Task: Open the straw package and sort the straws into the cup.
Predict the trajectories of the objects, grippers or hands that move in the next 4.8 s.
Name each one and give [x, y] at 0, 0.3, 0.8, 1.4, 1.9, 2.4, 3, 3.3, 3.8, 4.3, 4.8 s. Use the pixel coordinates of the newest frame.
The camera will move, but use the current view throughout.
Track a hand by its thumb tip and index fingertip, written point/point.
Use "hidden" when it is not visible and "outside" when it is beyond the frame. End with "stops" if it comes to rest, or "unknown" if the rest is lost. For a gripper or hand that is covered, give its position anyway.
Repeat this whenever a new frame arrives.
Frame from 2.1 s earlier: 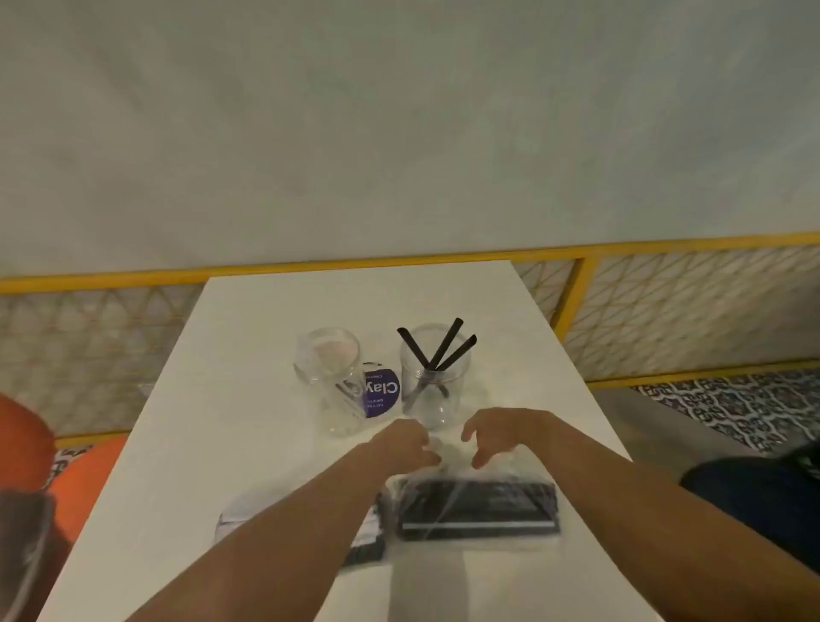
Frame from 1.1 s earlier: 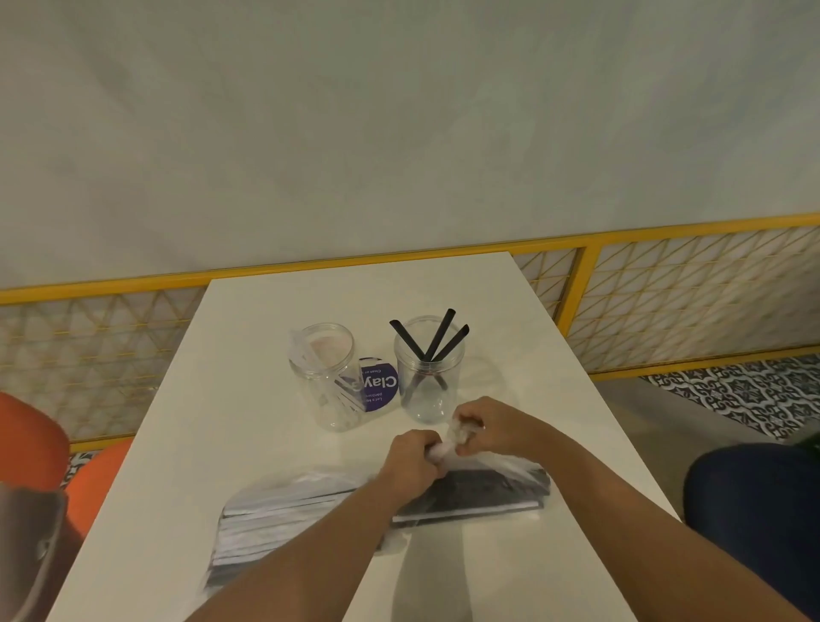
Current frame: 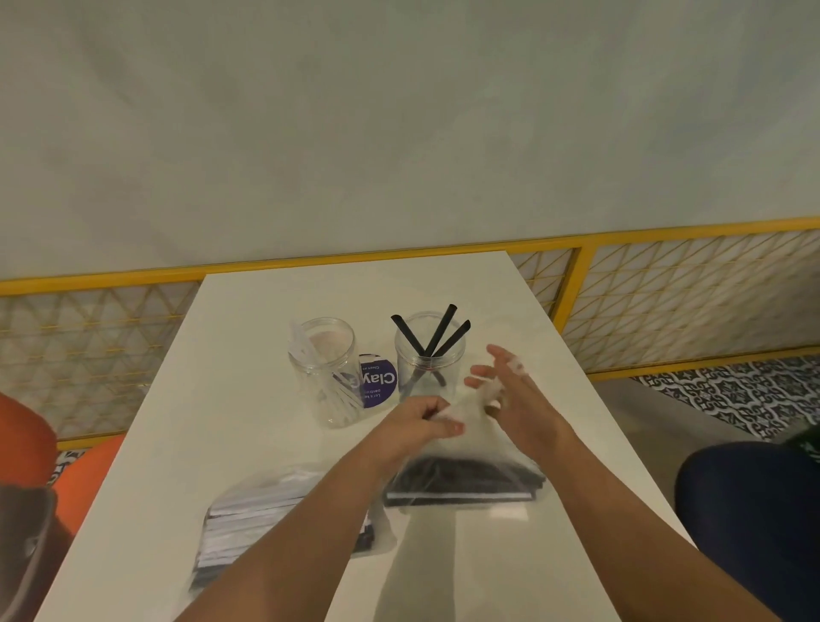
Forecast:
clear plastic bag of straws: [464, 468] [460, 446] [459, 462] [455, 459] [455, 449] [455, 454] [455, 460] [460, 449] [444, 458] [464, 480] [469, 476]
left hand: [467, 427]/[464, 426] [444, 398]/[448, 390] [433, 359]/[426, 389] [410, 399]/[400, 406] [367, 422]/[374, 421] [418, 463]/[414, 465] [408, 453]/[405, 460] [375, 425]/[386, 424] [413, 419]/[377, 397] [464, 441]/[472, 425] [463, 490]/[454, 447]
right hand: [490, 357]/[475, 351] [471, 405]/[468, 408] [467, 393]/[469, 389] [502, 368]/[498, 367] [497, 426]/[487, 390] [517, 422]/[504, 410] [512, 421]/[519, 421] [522, 423]/[533, 432] [472, 454]/[473, 467] [471, 490]/[472, 420] [482, 501]/[478, 422]

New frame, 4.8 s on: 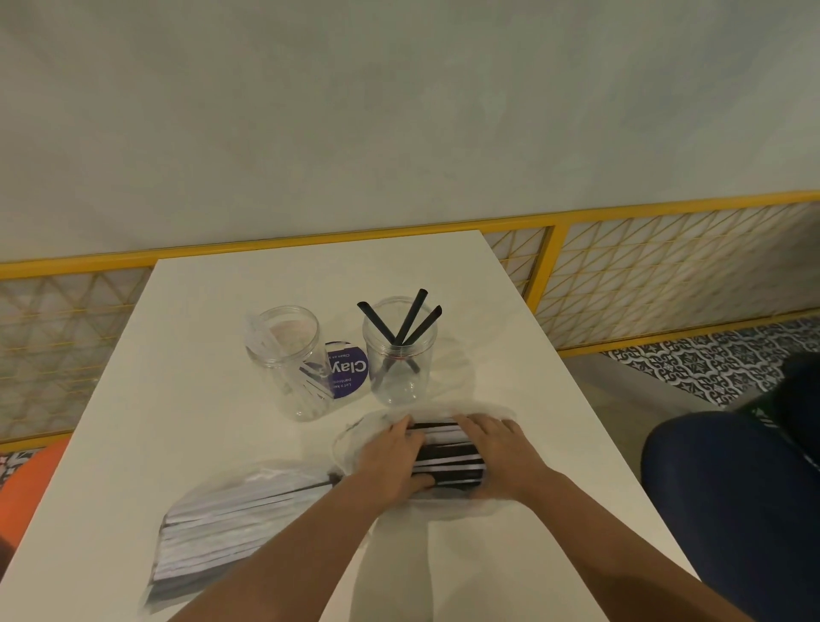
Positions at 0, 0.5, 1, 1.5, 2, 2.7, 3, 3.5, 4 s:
clear plastic bag of straws: [442, 464] [443, 463] [442, 476] [436, 481] [423, 473] stops
bundle of black and white straws: [446, 455] [448, 452] [445, 456] [422, 411] [400, 369] [347, 367] [318, 362] [302, 361] [289, 360]
small bunch of black straws: hidden hidden hidden hidden hidden [393, 372] [402, 328] [403, 292] hidden
left hand: [436, 478]/[427, 435] [437, 476]/[426, 436] [422, 481]/[427, 449] [433, 444]/[432, 418] [431, 384]/[432, 368] [383, 357]/[384, 359] [358, 361]/[357, 359] [344, 362]/[340, 358] [333, 350]/[331, 355]
right hand: [456, 489]/[451, 409] [463, 486]/[459, 406] [482, 476]/[474, 411] [471, 451]/[470, 428] [411, 326]/[411, 335] [381, 320]/[377, 329] [400, 278]/[395, 280] [394, 262]/[390, 254] [290, 303]/[306, 322]

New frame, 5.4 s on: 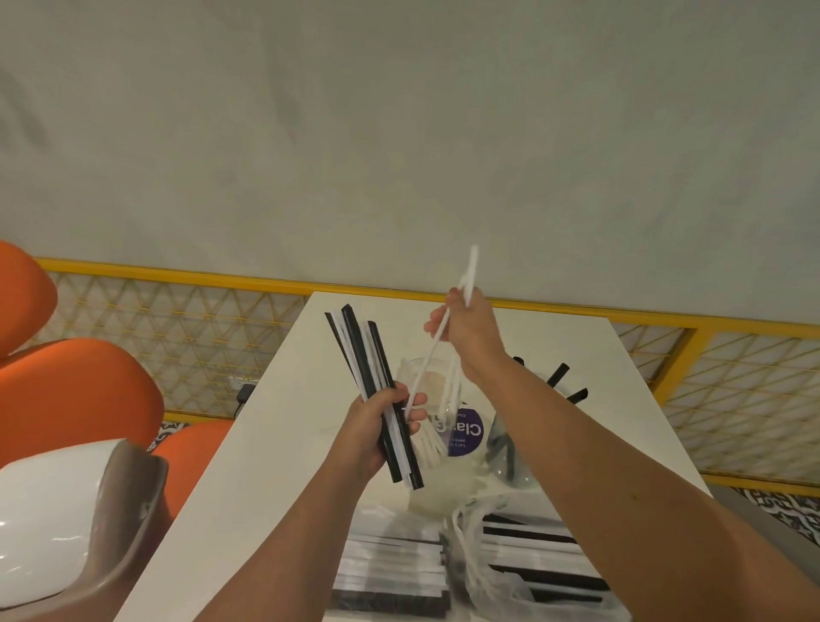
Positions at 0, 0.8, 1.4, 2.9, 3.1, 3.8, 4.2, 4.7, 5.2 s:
bundle of black and white straws: [378, 398] [399, 399] [423, 396] [471, 397] [464, 402] [457, 392] [443, 385] [432, 389] [429, 396]
small bunch of black straws: hidden hidden [442, 396] [564, 303] [592, 294] hidden hidden hidden hidden
small bunch of white straws: hidden hidden hidden hidden hidden hidden [460, 392] [483, 386] [483, 385]
left hand: [407, 396]/[409, 394] [434, 393]/[428, 401] [452, 379]/[467, 388] [503, 398]/[495, 409] [492, 399]/[488, 412] [482, 380]/[500, 392] [464, 363]/[485, 390] [459, 382]/[453, 410] [456, 396]/[442, 414]
right hand: [453, 288]/[442, 295] [436, 332]/[448, 315] [444, 329]/[439, 343] [592, 249]/[584, 251] [612, 241]/[604, 241] [496, 318]/[495, 310] [458, 340]/[450, 351] [432, 334]/[437, 349] [441, 353]/[442, 360]

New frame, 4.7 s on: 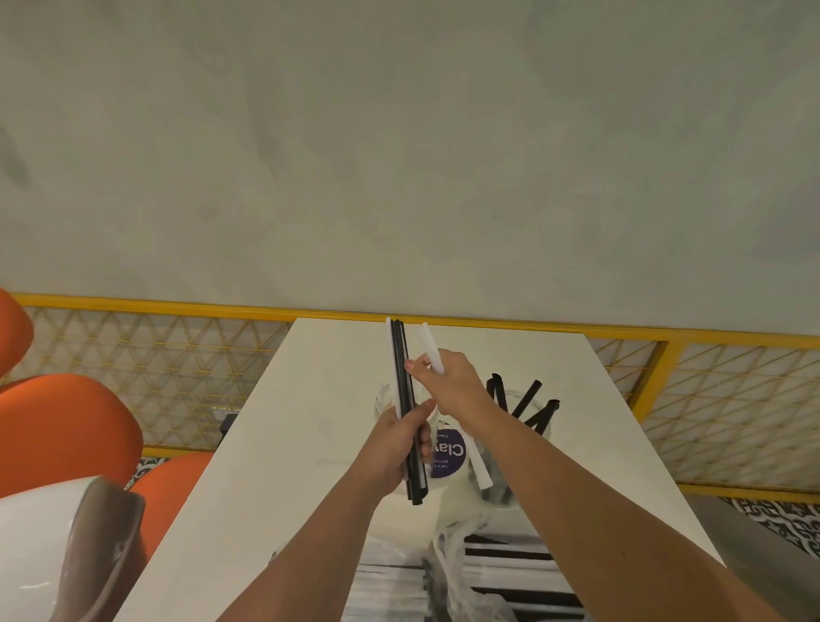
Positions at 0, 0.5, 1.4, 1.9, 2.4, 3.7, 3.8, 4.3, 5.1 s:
bundle of black and white straws: [407, 410] [404, 417] [359, 412] [377, 410] [404, 407] hidden hidden hidden hidden
small bunch of white straws: [456, 405] [457, 404] [440, 340] hidden hidden hidden hidden hidden hidden
single white straw: hidden hidden hidden hidden [387, 376] [431, 396] [431, 394] [432, 345] hidden
left hand: [434, 403]/[428, 431] [431, 416]/[417, 435] [373, 391]/[397, 401] [384, 385]/[411, 400] [421, 380]/[437, 430] [453, 391]/[478, 408] [453, 389]/[478, 410] [418, 372]/[420, 355] [440, 424]/[450, 417]
right hand: [406, 357]/[411, 371] [415, 375]/[416, 382] [438, 303]/[433, 301] [403, 358]/[412, 349] [393, 355]/[385, 361] [505, 345]/[515, 326] [502, 332]/[512, 307] [435, 317]/[433, 318] [473, 436]/[472, 448]

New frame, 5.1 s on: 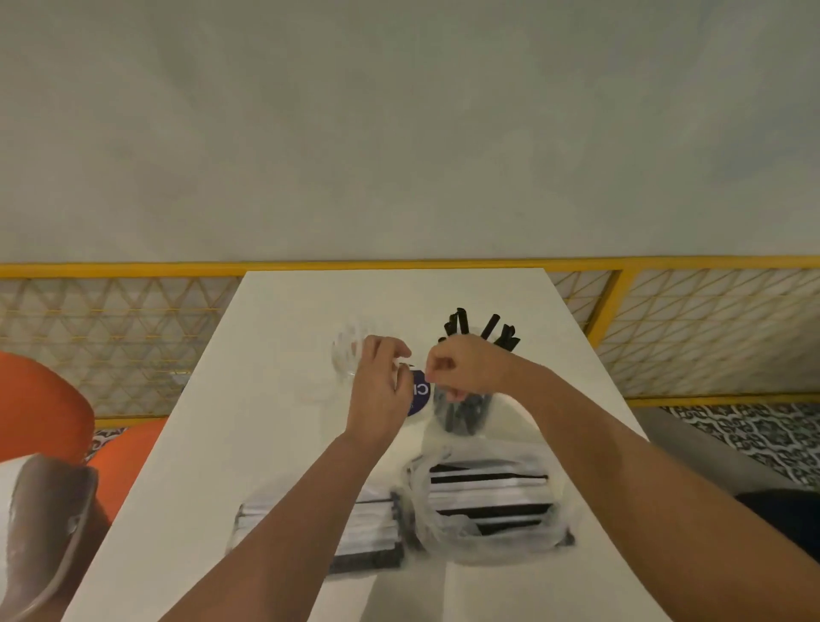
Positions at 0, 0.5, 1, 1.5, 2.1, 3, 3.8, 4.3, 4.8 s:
clear plastic bag of straws: [489, 503] [488, 497] [494, 491] [490, 490] [490, 489] [474, 493] stops
bundle of black and white straws: hidden [491, 500] [501, 487] [497, 477] [496, 484] [473, 394] [365, 360] [324, 354] [344, 347]
small bunch of white straws: hidden hidden hidden hidden hidden [495, 403] [427, 330] [390, 309] hidden
left hand: [398, 365]/[407, 356] [487, 530]/[479, 477] [485, 508]/[477, 461] [469, 502]/[466, 476] [470, 499]/[465, 482] [508, 412]/[509, 411] [397, 355]/[408, 360] [350, 345]/[362, 353] [369, 333]/[386, 343]
right hand: [431, 373]/[430, 385] [507, 535]/[484, 464] [521, 518]/[508, 444] [534, 505]/[524, 442] [542, 508]/[531, 455] [498, 360]/[484, 380] [430, 295]/[421, 295] [388, 283]/[379, 287] [351, 278]/[357, 271]

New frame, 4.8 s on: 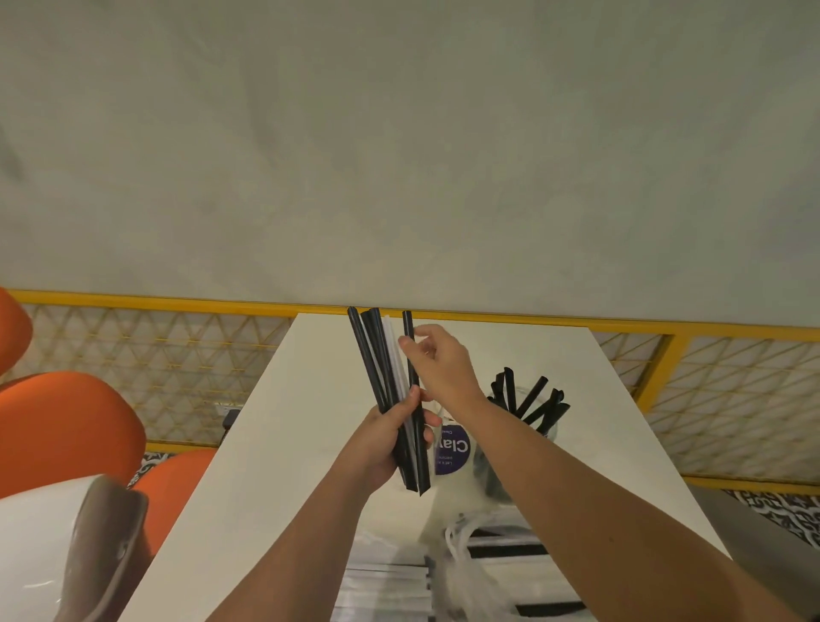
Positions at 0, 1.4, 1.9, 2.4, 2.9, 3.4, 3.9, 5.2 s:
bundle of black and white straws: [395, 400] [436, 391] [439, 395] [419, 387] [363, 381] [372, 391] [401, 391] [547, 351]
small bunch of white straws: hidden hidden hidden [442, 394] [450, 338] [431, 380] hidden hidden
single white straw: hidden hidden hidden hidden hidden hidden [403, 414] [444, 421]
left hand: [420, 389]/[436, 400] [460, 383]/[464, 405] [459, 386]/[473, 405] [449, 378]/[468, 396] [388, 373]/[407, 385] [392, 373]/[401, 405] [423, 376]/[416, 411] [454, 407]/[467, 422]
right hand: [407, 334]/[411, 327] [538, 288]/[536, 284] [515, 337]/[521, 317] [431, 348]/[421, 356] [461, 300]/[450, 301] [429, 347]/[419, 352] [411, 309]/[403, 309] [559, 292]/[553, 269]

